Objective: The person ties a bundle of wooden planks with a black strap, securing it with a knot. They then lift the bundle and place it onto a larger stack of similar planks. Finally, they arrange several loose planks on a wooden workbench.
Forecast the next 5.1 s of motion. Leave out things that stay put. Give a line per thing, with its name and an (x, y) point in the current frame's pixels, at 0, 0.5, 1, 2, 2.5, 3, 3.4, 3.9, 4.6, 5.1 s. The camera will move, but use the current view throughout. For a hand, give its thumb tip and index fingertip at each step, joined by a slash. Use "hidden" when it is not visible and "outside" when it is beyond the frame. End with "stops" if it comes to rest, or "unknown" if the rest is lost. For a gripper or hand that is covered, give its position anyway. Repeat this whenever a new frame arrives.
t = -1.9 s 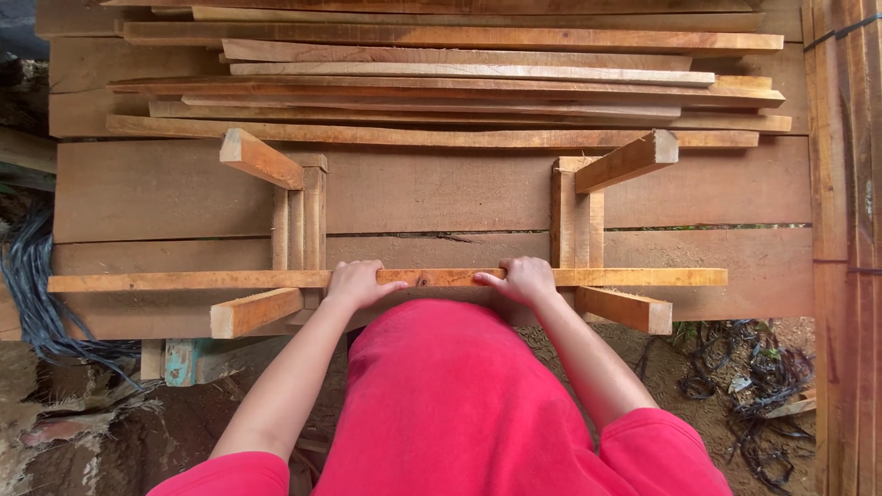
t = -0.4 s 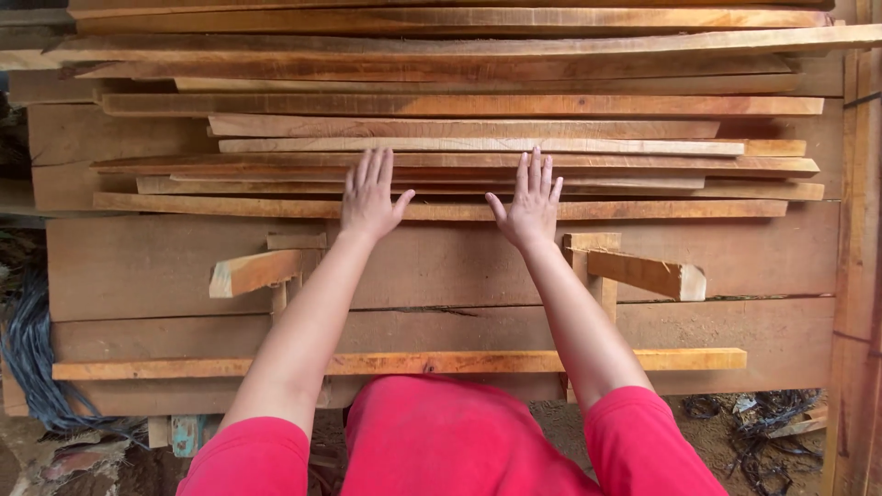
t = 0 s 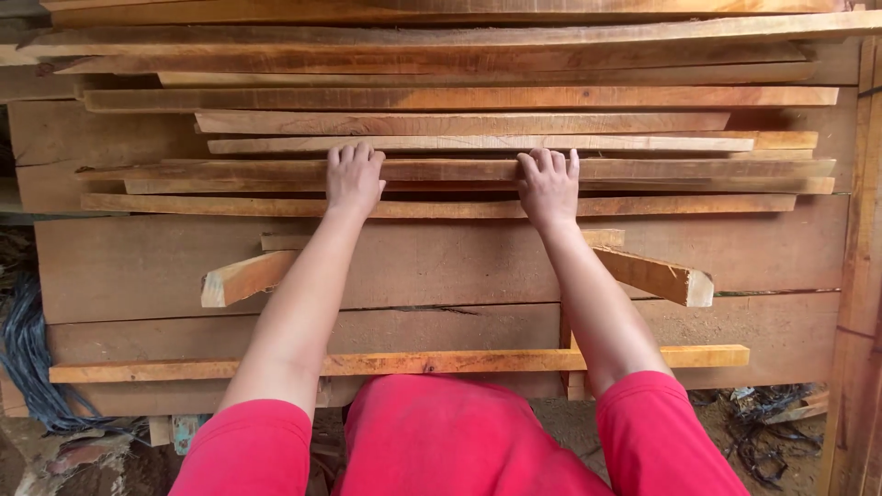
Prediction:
dark brown tapered plank: (455, 169) (462, 201) (450, 314) (440, 284) (435, 297) (430, 321) (430, 342) (430, 344) (430, 357) (429, 363)
left hand: (381, 185)/(376, 162) (334, 223)/(328, 189) (351, 334)/(336, 304) (403, 293)/(385, 267) (401, 303)/(386, 282) (394, 316)/(385, 301) (393, 339)/(384, 324) (393, 344)/(384, 329) (389, 376)/(388, 334) (401, 381)/(386, 335)
right hand: (521, 182)/(521, 155) (530, 218)/(550, 186) (520, 337)/(533, 302) (486, 296)/(500, 278) (477, 308)/(495, 288) (479, 322)/(492, 311) (476, 344)/(489, 330) (481, 349)/(493, 334) (475, 389)/(490, 339) (471, 375)/(488, 341)

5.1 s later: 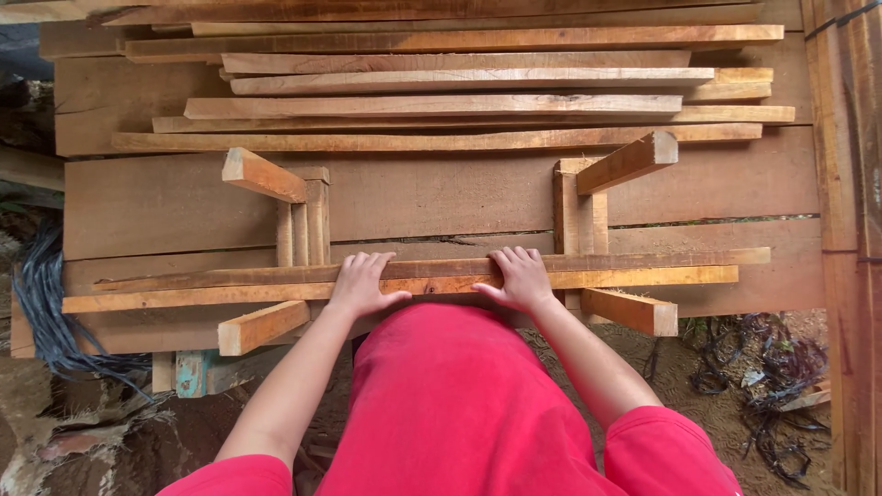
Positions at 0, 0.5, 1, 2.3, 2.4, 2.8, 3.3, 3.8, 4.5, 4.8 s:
dark brown tapered plank: (433, 269) (435, 265) (433, 265) (441, 252) stops
orange-brown plank: (455, 40) (455, 40) (455, 40) (451, 24) (448, 32) (450, 49) (457, 121) (456, 172) (456, 197) (451, 213)
left hand: (406, 295)/(391, 255) (408, 265)/(390, 265) (410, 268)/(395, 262) (404, 46)/(377, 13) (402, 41)/(374, 28) (379, 71)/(372, 52) (379, 113)/(351, 145) (383, 188)/(381, 166) (405, 207)/(396, 188) (407, 208)/(397, 207)
right hand: (475, 287)/(490, 255) (479, 263)/(500, 260) (483, 258)/(500, 260) (498, 35)/(519, 1) (499, 31)/(524, 17) (518, 55)/(536, 40) (534, 106)/(570, 140) (510, 182)/(513, 151) (485, 189)/(499, 176) (477, 200)/(497, 213)

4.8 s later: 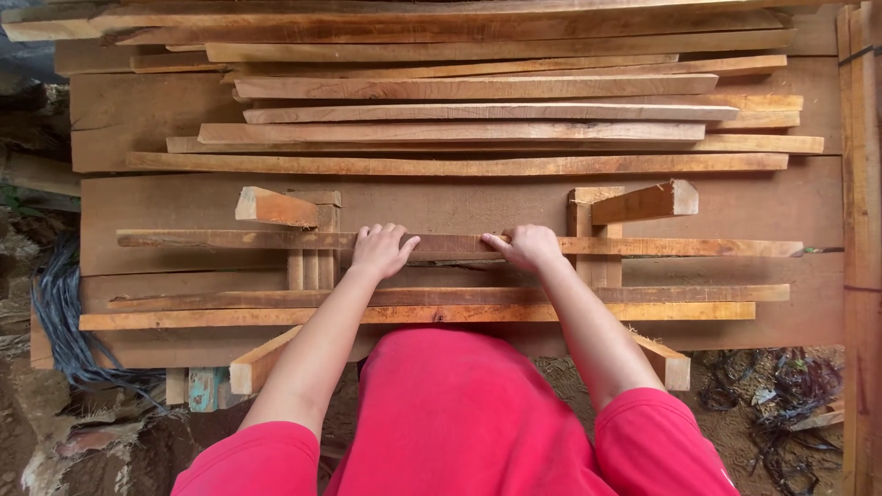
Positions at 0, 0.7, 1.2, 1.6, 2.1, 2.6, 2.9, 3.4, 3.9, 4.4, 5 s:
orange-brown plank: (458, 247) (458, 273) (455, 272) (459, 264) (463, 265) (460, 272) (458, 270) (458, 270) (454, 268) stops
left hand: (414, 241)/(403, 237) (413, 274)/(404, 264) (424, 294)/(398, 252) (425, 295)/(400, 254) (427, 296)/(406, 255) (426, 291)/(406, 256) (426, 295)/(404, 255) (418, 318)/(414, 260) (420, 317)/(415, 265) (418, 319)/(412, 263) (422, 317)/(417, 258)
right hand: (485, 239)/(505, 249) (486, 269)/(506, 270) (481, 271)/(502, 266) (459, 274)/(472, 258) (460, 267)/(466, 256) (449, 278)/(470, 268) (449, 277)/(474, 268) (446, 278)/(468, 267) (449, 280)/(461, 255) (444, 272)/(462, 266) (439, 275)/(467, 270)

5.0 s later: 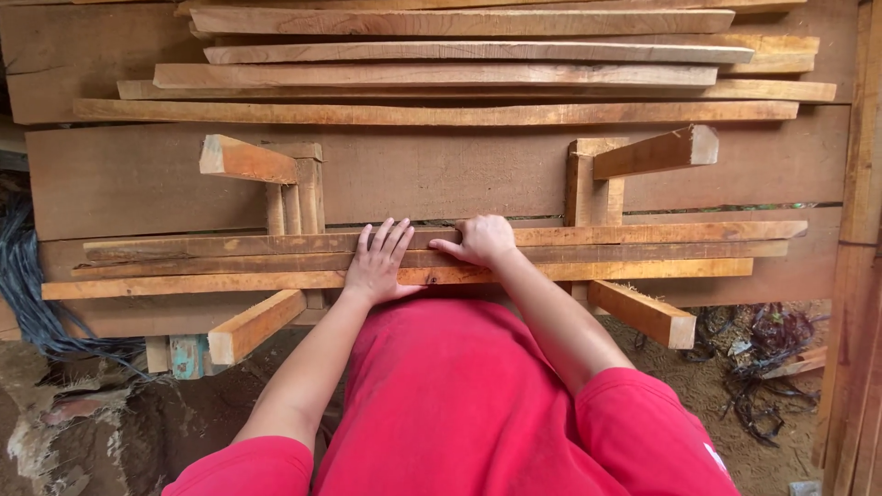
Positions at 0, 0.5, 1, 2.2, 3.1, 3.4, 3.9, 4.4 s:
orange-brown plank: (445, 238) (443, 241) (447, 238) (452, 219) stops
reddish-brown plank with pointed ends: outside outside outside outside outside outside outside (446, 19)
thin tan curved plank: hidden hidden hidden outside (453, 27) stops
left hand: (417, 287)/(412, 228) (416, 288)/(412, 229) (416, 286)/(412, 227) outside outside outside (386, 22)/outside (374, 35)/(367, 6)
right hand: (435, 245)/(463, 239) (435, 247)/(463, 241) (435, 246)/(464, 240) outside outside outside (506, 14)/outside (515, 42)/outside

